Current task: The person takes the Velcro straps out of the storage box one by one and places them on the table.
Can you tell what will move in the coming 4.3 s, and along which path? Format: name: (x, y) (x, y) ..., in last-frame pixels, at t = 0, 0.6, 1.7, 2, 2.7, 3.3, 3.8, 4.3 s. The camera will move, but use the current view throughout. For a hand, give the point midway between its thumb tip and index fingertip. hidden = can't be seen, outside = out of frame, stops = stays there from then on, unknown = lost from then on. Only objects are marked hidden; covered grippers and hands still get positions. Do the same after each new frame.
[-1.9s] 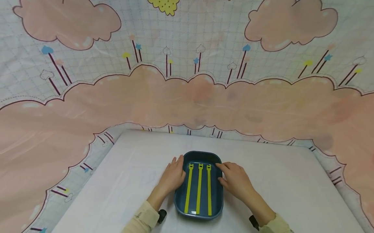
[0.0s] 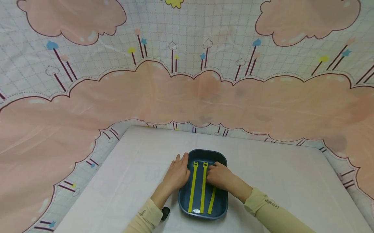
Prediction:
yellow Velcro strap: (214, 189) (215, 185) (237, 171) (236, 185) (239, 191) stops
right hand: (206, 182) (209, 176) (233, 173) (234, 185) (236, 189) (235, 186) (235, 181) (229, 172)

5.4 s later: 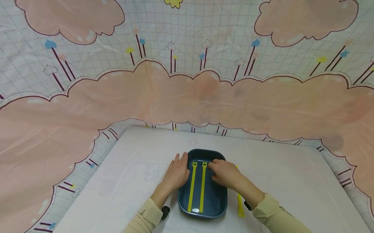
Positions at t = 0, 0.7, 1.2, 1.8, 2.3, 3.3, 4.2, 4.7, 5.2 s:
yellow Velcro strap: (203, 187) (202, 187) (204, 188) (208, 189) (209, 189) (212, 187) (232, 165) (249, 185) (251, 191)
right hand: (207, 174) (198, 182) (199, 184) (201, 184) (201, 186) (205, 185) (230, 164) (245, 178) (246, 184)

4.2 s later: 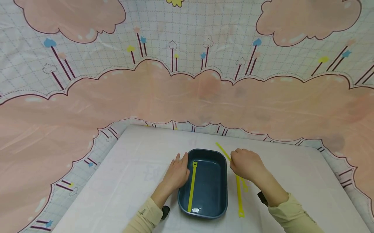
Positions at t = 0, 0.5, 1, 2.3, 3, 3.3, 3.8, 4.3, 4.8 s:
yellow Velcro strap: (233, 164) (250, 185) (251, 191) stops
right hand: (230, 164) (245, 178) (247, 184) (246, 177) (218, 166) (205, 171) (193, 182) (190, 185) (193, 186)

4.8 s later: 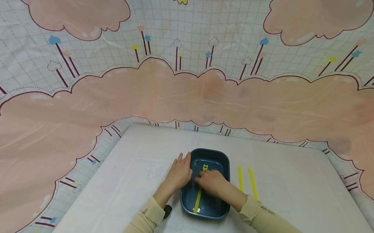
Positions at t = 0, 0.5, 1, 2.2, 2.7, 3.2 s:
yellow Velcro strap: (200, 188) (205, 190) (207, 191) (236, 166) (258, 177) (266, 191)
right hand: (195, 185) (199, 186) (200, 189) (231, 165) (252, 172) (261, 184)

